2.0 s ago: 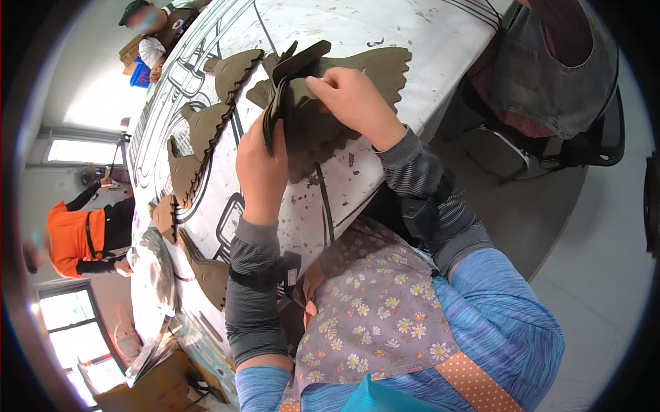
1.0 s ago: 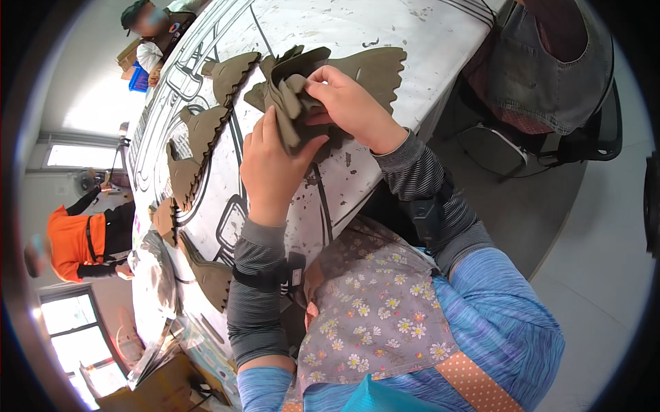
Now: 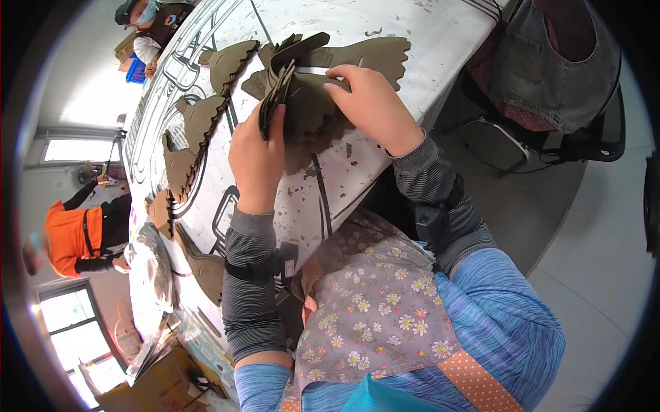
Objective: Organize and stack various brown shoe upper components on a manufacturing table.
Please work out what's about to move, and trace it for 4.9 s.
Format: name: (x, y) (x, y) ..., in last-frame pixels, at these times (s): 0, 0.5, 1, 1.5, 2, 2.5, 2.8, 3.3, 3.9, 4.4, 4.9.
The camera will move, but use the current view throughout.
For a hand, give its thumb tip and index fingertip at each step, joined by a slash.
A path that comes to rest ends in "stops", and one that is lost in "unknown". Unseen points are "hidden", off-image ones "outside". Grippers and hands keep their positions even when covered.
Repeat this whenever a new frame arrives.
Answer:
stack of brown scalloped shoe uppers: (276, 93) (282, 91) (277, 90) (285, 89) (270, 87) (275, 85) (289, 116) (218, 233) (228, 252) (220, 228) (219, 230)
left hand: (280, 109)/(272, 105) (285, 110)/(274, 102) (280, 109)/(273, 108) (287, 110)/(271, 102) (275, 105)/(267, 116) (281, 111)/(268, 109) (273, 154)/(273, 113) (258, 221)/(228, 189) (234, 220)/(240, 195) (248, 209)/(234, 193) (233, 207)/(220, 196)
right hand: (328, 85)/(334, 76) (310, 76)/(315, 87) (342, 83)/(349, 85) (321, 67)/(316, 80) (330, 92)/(340, 86) (297, 55)/(287, 80) (271, 95)/(273, 102) (250, 224)/(229, 217) (240, 232)/(188, 217) (218, 233)/(178, 199) (252, 232)/(236, 193)

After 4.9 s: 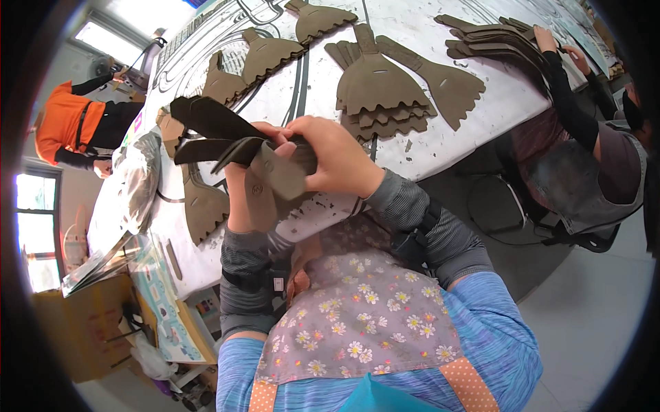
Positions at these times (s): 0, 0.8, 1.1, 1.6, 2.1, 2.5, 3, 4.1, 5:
stack of brown scalloped shoe uppers: (266, 160) (274, 194) (259, 173) (238, 168) (253, 157) stops
stack of brown scalloped shoe uppers: (378, 85) (378, 85) (378, 85) (378, 85) (378, 85) (378, 85) (377, 75) (367, 64) (366, 63)
left hand: (285, 146)/(276, 129) (298, 162)/(288, 148) (245, 117)/(247, 123) (222, 118)/(225, 126) (233, 109)/(202, 100) (396, 108)/(387, 76) (372, 87)/(381, 72) (360, 77)/(370, 45) (358, 82)/(381, 55)
right hand: (286, 180)/(288, 135) (297, 186)/(289, 152) (277, 177)/(270, 143) (248, 155)/(255, 145) (272, 143)/(280, 123) (416, 90)/(418, 91) (411, 82)/(417, 75) (413, 70)/(418, 66) (406, 72)/(412, 73)

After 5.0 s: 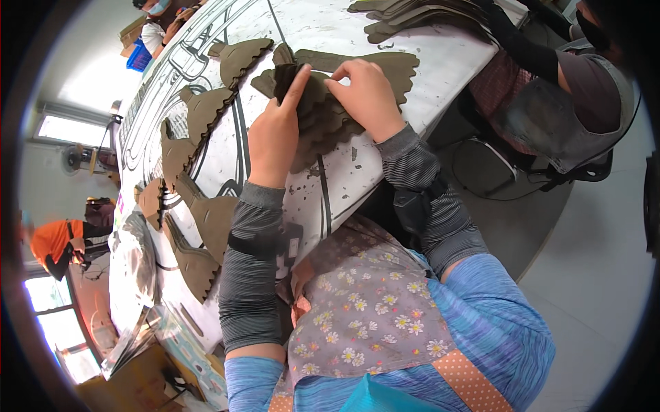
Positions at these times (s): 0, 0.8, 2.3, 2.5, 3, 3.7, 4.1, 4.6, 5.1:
stack of brown scalloped shoe uppers: (291, 84) (291, 85) (298, 94) (291, 94) (286, 93) (274, 93) (277, 92) stops
left hand: (288, 107)/(299, 73) (300, 106)/(300, 90) (300, 112)/(298, 107) (298, 112)/(296, 106) (305, 109)/(287, 114) (282, 107)/(270, 109) (286, 107)/(273, 107) (286, 107)/(268, 120) (288, 106)/(275, 104)
right hand: (331, 78)/(339, 76) (322, 84)/(330, 74) (335, 100)/(350, 85) (317, 86)/(324, 74) (334, 75)/(333, 69) (334, 76)/(339, 83) (333, 116)/(347, 104) (322, 94)/(314, 92) (332, 97)/(324, 109)

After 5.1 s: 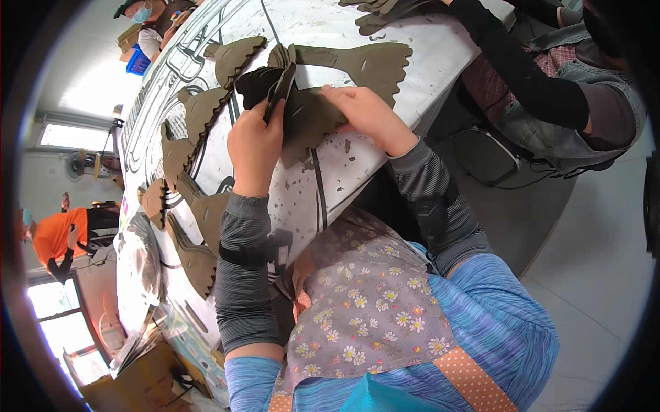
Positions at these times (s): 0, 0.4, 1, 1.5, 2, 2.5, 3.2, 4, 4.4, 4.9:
stack of brown scalloped shoe uppers: (272, 88) (270, 88) (289, 111) (240, 152) (241, 166) (255, 187) (266, 108) (288, 19) (277, 16) (277, 16)
left hand: (280, 103)/(268, 101) (263, 105)/(255, 102) (270, 129)/(241, 109) (228, 145)/(232, 112) (272, 161)/(251, 135) (280, 172)/(270, 172) (205, 41)/(225, 45) (262, 14)/(254, 12) (300, 91)/(295, 88) (316, 125)/(302, 104)
right hand: (323, 91)/(317, 103) (312, 87)/(312, 99) (282, 121)/(299, 100) (287, 169)/(270, 135) (270, 210)/(250, 154) (285, 210)/(278, 170) (257, 96)/(246, 79) (294, 10)/(303, 1) (330, 64)/(341, 53) (312, 108)/(317, 111)

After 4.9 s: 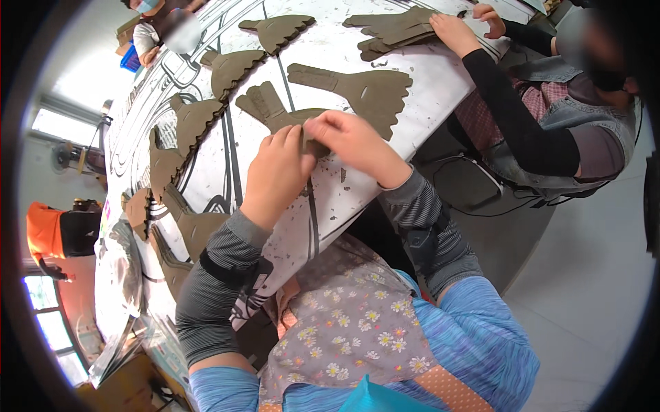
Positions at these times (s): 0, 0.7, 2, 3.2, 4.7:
small stack of brown shoe uppers: (294, 122) (292, 130) (288, 125) (293, 123) (319, 97)
flat brown fan-shaped shoe upper: (373, 93) (373, 93) (373, 93) (360, 95) (345, 131)
left hand: (311, 151)/(298, 127) (306, 141)/(296, 142) (293, 137)/(279, 142) (292, 150)/(282, 143) (299, 130)/(295, 103)
right hand: (310, 133)/(313, 136) (292, 121)/(294, 115) (286, 125)/(295, 129) (363, 100)/(377, 79) (331, 125)/(343, 113)

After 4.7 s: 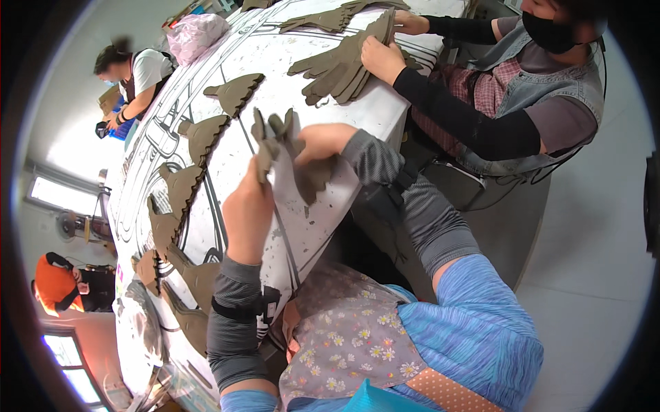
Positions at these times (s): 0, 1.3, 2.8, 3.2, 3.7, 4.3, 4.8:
small stack of brown shoe uppers: (268, 149) (256, 206) (274, 215) (278, 223) (285, 223) stops
left hand: (265, 179)/(256, 157) (280, 180)/(265, 155) (262, 183)/(261, 182) (248, 189)/(247, 187) (242, 172)/(212, 161) (333, 68)/(324, 63) (328, 53)/(325, 56)
right hand: (297, 167)/(308, 153) (267, 202)/(260, 174) (285, 217)/(282, 193) (311, 117)/(319, 108) (347, 70)/(340, 53) (363, 31)/(369, 39) (355, 41)/(358, 45)

